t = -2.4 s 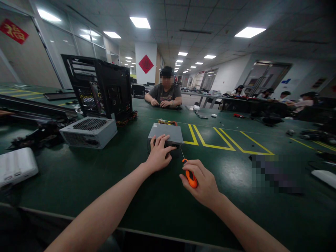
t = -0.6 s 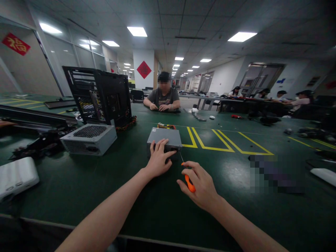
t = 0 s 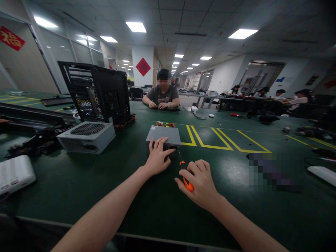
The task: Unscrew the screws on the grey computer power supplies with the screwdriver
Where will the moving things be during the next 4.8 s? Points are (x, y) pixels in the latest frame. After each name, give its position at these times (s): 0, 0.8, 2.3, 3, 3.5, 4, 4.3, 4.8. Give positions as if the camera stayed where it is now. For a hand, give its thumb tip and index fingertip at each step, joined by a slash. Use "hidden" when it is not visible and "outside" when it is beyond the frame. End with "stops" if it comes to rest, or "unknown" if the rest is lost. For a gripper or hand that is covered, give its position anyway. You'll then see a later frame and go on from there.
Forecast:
right hand: (179, 179)/(182, 176) (183, 175)/(181, 171) (182, 175)/(182, 168) (179, 178)/(179, 172) (180, 177)/(180, 174) (178, 179)/(180, 173) (182, 179)/(180, 174) (179, 178)/(179, 171)

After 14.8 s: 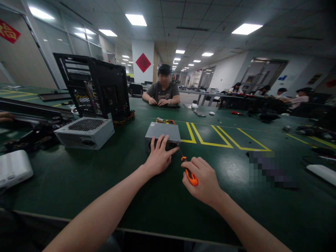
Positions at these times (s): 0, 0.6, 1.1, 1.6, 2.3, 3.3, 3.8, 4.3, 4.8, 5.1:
right hand: (185, 173)/(182, 168) (188, 172)/(184, 168) (188, 169)/(186, 165) (188, 170)/(186, 167) (187, 170)/(186, 167) (184, 169)/(185, 161) (185, 171)/(184, 167) stops

